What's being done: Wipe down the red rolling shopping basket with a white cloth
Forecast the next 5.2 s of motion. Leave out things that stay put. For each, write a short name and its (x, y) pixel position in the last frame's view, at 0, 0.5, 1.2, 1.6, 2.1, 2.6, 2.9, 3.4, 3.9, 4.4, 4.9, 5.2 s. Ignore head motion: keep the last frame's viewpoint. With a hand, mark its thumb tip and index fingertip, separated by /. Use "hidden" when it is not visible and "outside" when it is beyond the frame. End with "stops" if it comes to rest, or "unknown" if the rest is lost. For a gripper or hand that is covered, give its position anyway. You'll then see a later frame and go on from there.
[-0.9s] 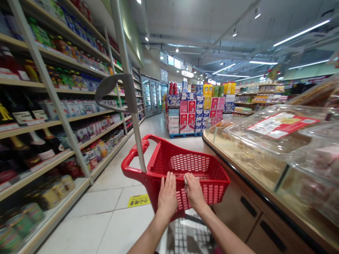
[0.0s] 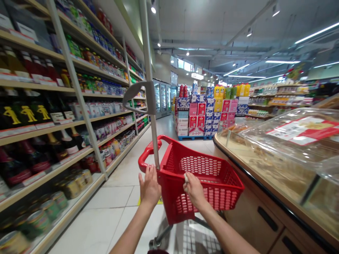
red rolling shopping basket with flag pole: (194, 178) (193, 177) (193, 178) (195, 181) (192, 177) (189, 173) (188, 175) (188, 175) (188, 177) (187, 176) (189, 177) (190, 179)
white cloth: (186, 179) (155, 129) (153, 161) (161, 172) (191, 178) (198, 178) (220, 182) (221, 182) (238, 185) (227, 185) (225, 187) (240, 188)
left hand: (154, 183)/(155, 165) (148, 177)/(154, 164) (147, 180)/(154, 165) (145, 180)/(155, 166) (175, 184)/(177, 171) (187, 188)/(187, 175) (193, 192)/(194, 178) (196, 194)/(196, 179) (199, 196)/(199, 180) (199, 198)/(198, 182) stops
right hand: (189, 182)/(185, 173) (157, 140)/(150, 133) (156, 167)/(148, 165) (161, 181)/(156, 175) (194, 180)/(190, 174) (208, 184)/(203, 175) (223, 186)/(217, 177) (228, 189)/(223, 180) (234, 190)/(227, 180) (229, 182)/(226, 180) (227, 192)/(221, 181) (239, 195)/(231, 183)

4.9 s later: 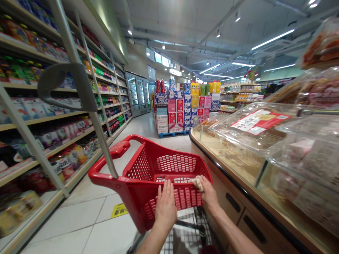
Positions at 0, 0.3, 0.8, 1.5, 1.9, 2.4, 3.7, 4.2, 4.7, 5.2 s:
red rolling shopping basket with flag pole: (161, 181) (162, 182) (161, 182) (162, 183) (163, 182) (163, 182) (159, 180) (157, 187) (158, 190) (167, 206)
white cloth: (198, 183) (211, 181) (208, 182) (199, 184) (193, 185) (207, 185) (125, 125) (143, 191) (170, 202) (179, 189)
left hand: (173, 203)/(172, 183) (173, 204)/(172, 184) (173, 206)/(173, 185) (174, 206)/(173, 186) (174, 206)/(173, 186) (174, 206)/(174, 187) (120, 188)/(120, 177) (129, 198)/(132, 188) (153, 195)/(158, 182) (172, 191)/(174, 176)
right hand: (200, 188)/(194, 178) (210, 188)/(203, 178) (208, 190)/(200, 179) (204, 193)/(196, 181) (199, 193)/(191, 182) (206, 193)/(199, 181) (132, 137)/(122, 126) (148, 204)/(136, 201) (172, 203)/(163, 194) (182, 194)/(178, 173)

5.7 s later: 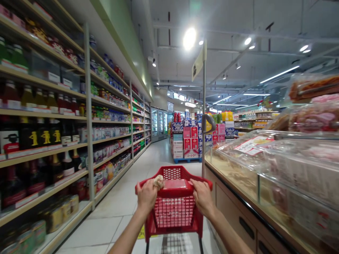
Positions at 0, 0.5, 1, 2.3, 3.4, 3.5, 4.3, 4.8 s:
red rolling shopping basket with flag pole: (174, 195) (164, 197) (165, 197) (166, 195) (163, 196) (163, 196) (171, 194) (170, 195)
white cloth: (158, 182) (159, 184) (152, 186) (160, 185) (159, 184) (168, 184) (154, 186) (163, 185)
left hand: (162, 184)/(165, 180) (161, 188)/(166, 184) (159, 186)/(161, 182) (160, 188)/(162, 183) (162, 186)/(165, 181) (168, 187)/(171, 182) (155, 189)/(158, 183) (159, 188)/(163, 182)
right hand: (196, 190)/(189, 179) (189, 191)/(184, 177) (186, 189)/(183, 178) (191, 189)/(188, 178) (189, 187)/(189, 175) (187, 187)/(187, 175) (192, 186)/(191, 178) (191, 187)/(187, 183)

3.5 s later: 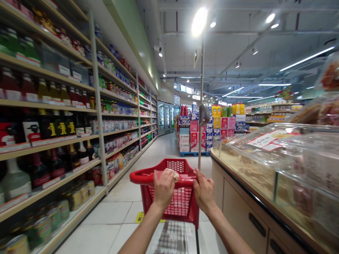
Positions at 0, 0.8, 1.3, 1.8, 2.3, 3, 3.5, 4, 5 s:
red rolling shopping basket with flag pole: (169, 187) (178, 186) (177, 186) (179, 185) (178, 188) (181, 199) (175, 202) (171, 203) (171, 203)
white cloth: (175, 176) (161, 177) (170, 177) (165, 178) (176, 187) (180, 195) (187, 197) (186, 191) (194, 196)
left hand: (175, 179)/(178, 174) (162, 180)/(165, 175) (166, 179)/(170, 174) (162, 178)/(164, 180) (175, 186)/(180, 183) (184, 196)/(189, 196) (185, 195)/(188, 192) (183, 183)/(184, 179) (200, 198)/(198, 192)
right hand: (195, 180)/(194, 168) (200, 179)/(198, 172) (199, 180)/(195, 176) (200, 179)/(196, 173) (205, 177)/(200, 173) (224, 186)/(221, 178) (234, 176)/(229, 175) (198, 183)/(197, 175) (201, 192)/(203, 181)

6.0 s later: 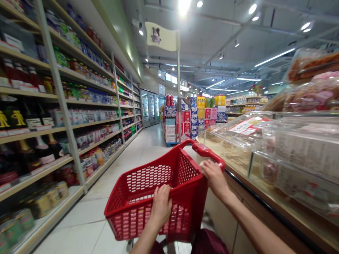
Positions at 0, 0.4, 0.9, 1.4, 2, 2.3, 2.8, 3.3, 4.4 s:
white cloth: (202, 166) (199, 203) (199, 190) (203, 168) (182, 173) (204, 163) (190, 169) (172, 180) (143, 197)
left hand: (168, 198)/(172, 187) (167, 197)/(172, 186) (168, 195)/(173, 184) (169, 195)/(174, 184) (154, 205)/(159, 189) (155, 206)/(160, 189) (155, 207)/(159, 189) (155, 208)/(160, 190) (143, 204)/(147, 193)
right hand: (200, 172)/(195, 167) (208, 205)/(199, 195) (206, 201)/(198, 191) (206, 183)/(199, 172) (186, 179)/(181, 174) (199, 171)/(195, 166) (192, 175)/(187, 170) (178, 182)/(173, 178) (187, 189)/(181, 179)

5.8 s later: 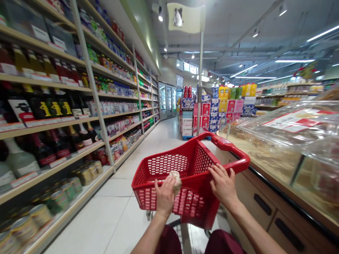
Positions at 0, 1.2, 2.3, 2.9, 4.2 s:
white cloth: (175, 181) (183, 181) (165, 184) (153, 185) (222, 169)
left hand: (166, 188)/(172, 180) (183, 182)/(187, 176) (156, 189)/(160, 183) (150, 188)/(154, 179) (218, 172)/(221, 166)
right hand: (214, 177)/(208, 168) (226, 173)/(222, 163) (210, 178)/(204, 170) (218, 173)/(211, 166) (231, 167)/(228, 156)

